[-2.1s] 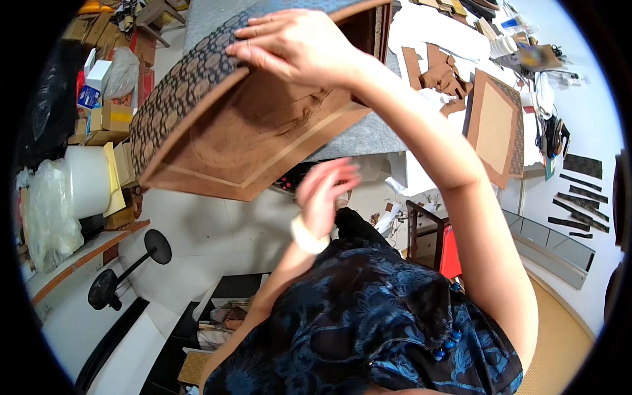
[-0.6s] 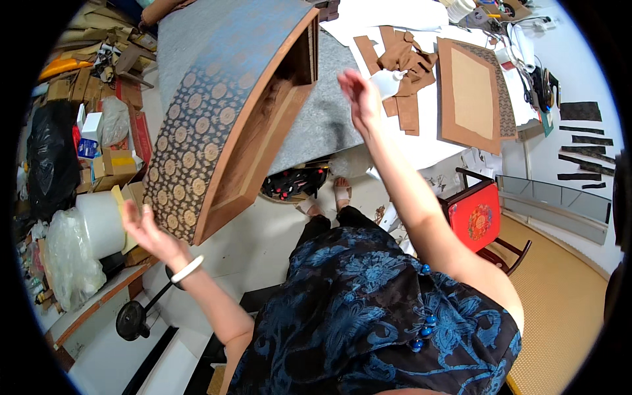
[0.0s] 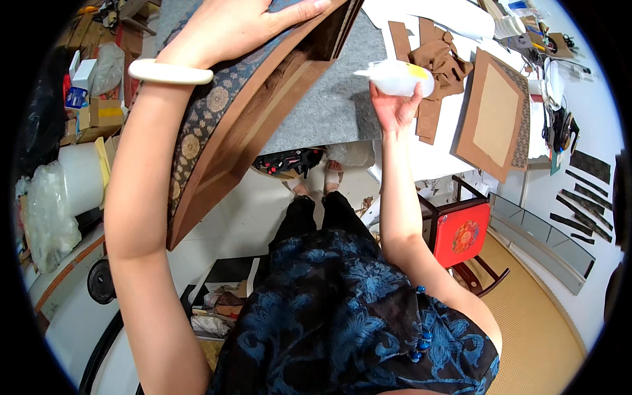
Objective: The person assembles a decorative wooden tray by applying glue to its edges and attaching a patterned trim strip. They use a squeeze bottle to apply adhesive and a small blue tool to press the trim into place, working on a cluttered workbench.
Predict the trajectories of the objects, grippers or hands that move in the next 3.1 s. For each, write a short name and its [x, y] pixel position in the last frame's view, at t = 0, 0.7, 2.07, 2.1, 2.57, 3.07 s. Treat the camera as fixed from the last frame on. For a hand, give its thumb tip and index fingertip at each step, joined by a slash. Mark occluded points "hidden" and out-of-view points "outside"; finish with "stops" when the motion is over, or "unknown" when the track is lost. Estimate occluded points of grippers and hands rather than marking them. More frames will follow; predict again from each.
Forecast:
patterned box tray with brown lining: [252, 104] [245, 114] stops
glue squeeze bottle with yellow label: [399, 78] [351, 71] [333, 72] stops
left hand: [317, 8]/outside [336, 20]/outside stops
right hand: [417, 85]/[399, 69] [359, 78]/[383, 70] [351, 73]/[378, 65] stops

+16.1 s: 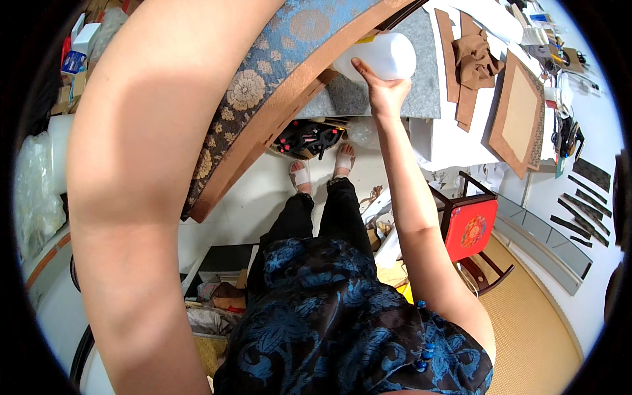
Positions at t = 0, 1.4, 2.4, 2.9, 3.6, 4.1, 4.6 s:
patterned box tray with brown lining: hidden [402, 9] [376, 9] [286, 24] [247, 32] [260, 28] [256, 33]
glue squeeze bottle with yellow label: [377, 57] [408, 43] [419, 32] [435, 27] stops
right hand: [355, 62]/[372, 55] [390, 45]/[409, 39] [429, 33]/[394, 33] [410, 16]/outside [360, 16]/[387, 31] [317, 91]/[334, 90] [342, 90]/[340, 82]

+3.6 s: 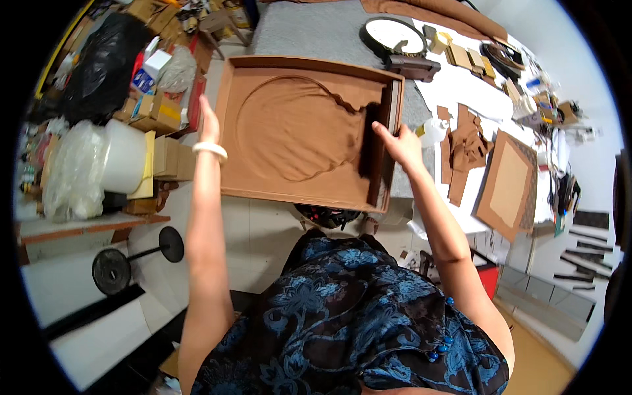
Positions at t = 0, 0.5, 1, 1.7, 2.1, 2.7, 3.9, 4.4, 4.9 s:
left hand: [202, 99]/[208, 107] [301, 48]/[292, 45] [308, 186]/[306, 184] [317, 188]/[307, 189] [314, 190]/[310, 189] [302, 196]/[304, 195] [310, 200]/[307, 196] stops
right hand: [375, 127]/[394, 134] [346, 176]/[357, 176] [361, 178]/[360, 173] [351, 174]/[350, 172] [352, 177]/[349, 173] [396, 135]/[392, 134] [396, 160]/[402, 154] [394, 159]/[402, 154] [371, 171]/[368, 165]

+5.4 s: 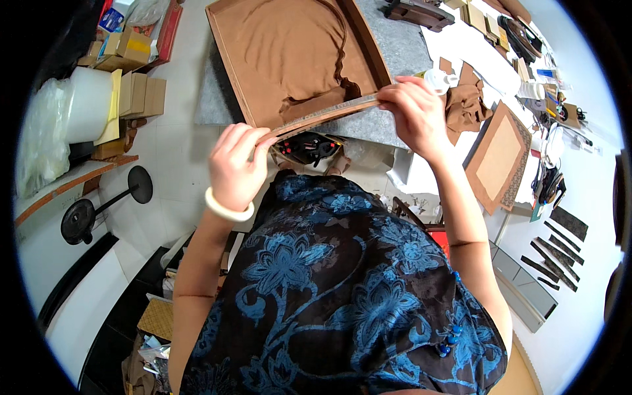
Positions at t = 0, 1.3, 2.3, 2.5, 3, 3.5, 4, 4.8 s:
patterned box tray with brown lining: [294, 59] [306, 55] [293, 53] [294, 58] [290, 59] [279, 63] [286, 70] [286, 70]
glue squeeze bottle with yellow label: [436, 81] [437, 84] [310, 118] [302, 121] [273, 120] [260, 96] [268, 90] [267, 84]
brown cardboard insert panel: [324, 116] [440, 123] stops
left hand: [269, 136]/[264, 129] [275, 125]/[268, 128] [275, 121]/[273, 123] [263, 120]/[260, 119] [265, 128]/[263, 124] [269, 150]/[267, 132] [279, 147]/[271, 133] [281, 145]/[272, 132]
right hand: [394, 100]/[390, 97] [441, 82]/[420, 69] [308, 130]/[321, 99] [301, 133]/[315, 101] [291, 134]/[306, 106] [295, 126]/[313, 101] [297, 126]/[315, 101] [303, 116]/[325, 96]

